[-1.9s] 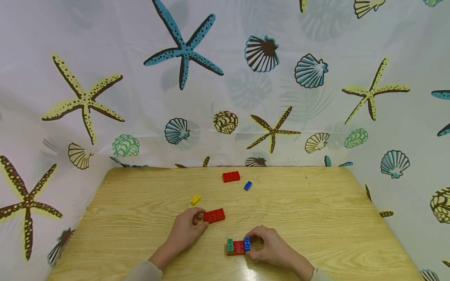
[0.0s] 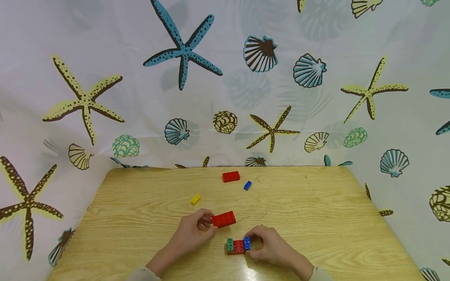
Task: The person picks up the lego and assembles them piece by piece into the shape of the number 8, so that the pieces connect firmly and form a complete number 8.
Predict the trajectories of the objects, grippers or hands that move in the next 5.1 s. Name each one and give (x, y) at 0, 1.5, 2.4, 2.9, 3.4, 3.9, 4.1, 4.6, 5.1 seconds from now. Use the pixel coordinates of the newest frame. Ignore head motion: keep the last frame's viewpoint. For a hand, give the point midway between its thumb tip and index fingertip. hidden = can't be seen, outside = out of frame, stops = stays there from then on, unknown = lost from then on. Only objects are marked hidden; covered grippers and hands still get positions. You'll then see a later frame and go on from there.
red 2x4 lego brick: (224, 219) (238, 237) (239, 240) stops
left hand: (206, 214) (219, 228) (220, 232) stops

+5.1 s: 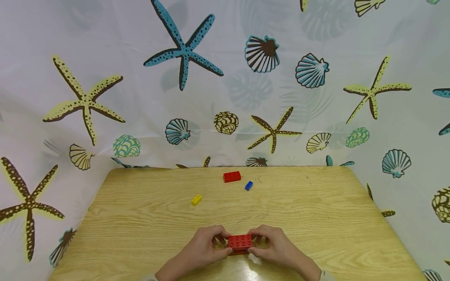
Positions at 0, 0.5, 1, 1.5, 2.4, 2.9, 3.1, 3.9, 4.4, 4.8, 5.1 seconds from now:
left hand: (220, 235) (220, 234) (220, 234) (220, 234) (207, 215) (197, 205) (194, 202) (189, 197) (189, 194) (192, 193) (193, 191)

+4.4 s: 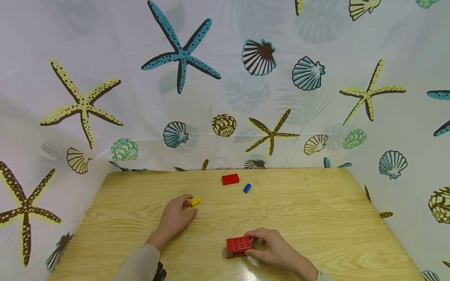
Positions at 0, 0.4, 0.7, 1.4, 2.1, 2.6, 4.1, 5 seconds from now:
small yellow lego brick: (195, 201) (196, 201) (197, 200) (199, 203) (199, 205) (201, 207) (212, 219) (223, 229)
left hand: (187, 197) (190, 195) (192, 194) (193, 195) (193, 199) (195, 201) (205, 213) (215, 221)

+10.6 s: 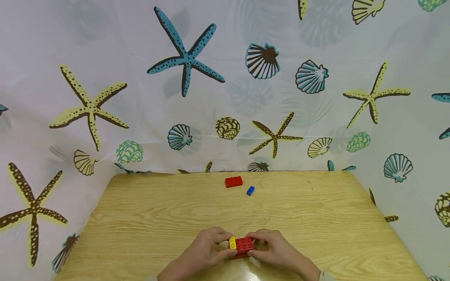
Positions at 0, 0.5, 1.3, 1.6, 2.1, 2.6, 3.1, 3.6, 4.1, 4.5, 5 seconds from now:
right hand: (232, 234) (232, 234) (238, 220) (240, 210) (242, 197) (241, 189) (241, 186) (239, 185) stops

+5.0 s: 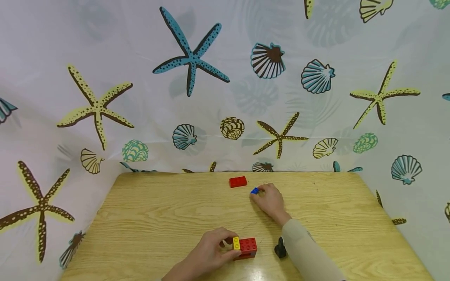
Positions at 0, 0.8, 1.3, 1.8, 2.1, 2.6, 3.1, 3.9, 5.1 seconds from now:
small blue lego brick: (255, 190) (257, 196) (257, 204) (258, 212) (258, 215) (259, 220) (258, 227) (255, 238) (254, 241)
right hand: (240, 187) (241, 192) (242, 198) (242, 206) (242, 209) (242, 213) (242, 220) (239, 230) (238, 231)

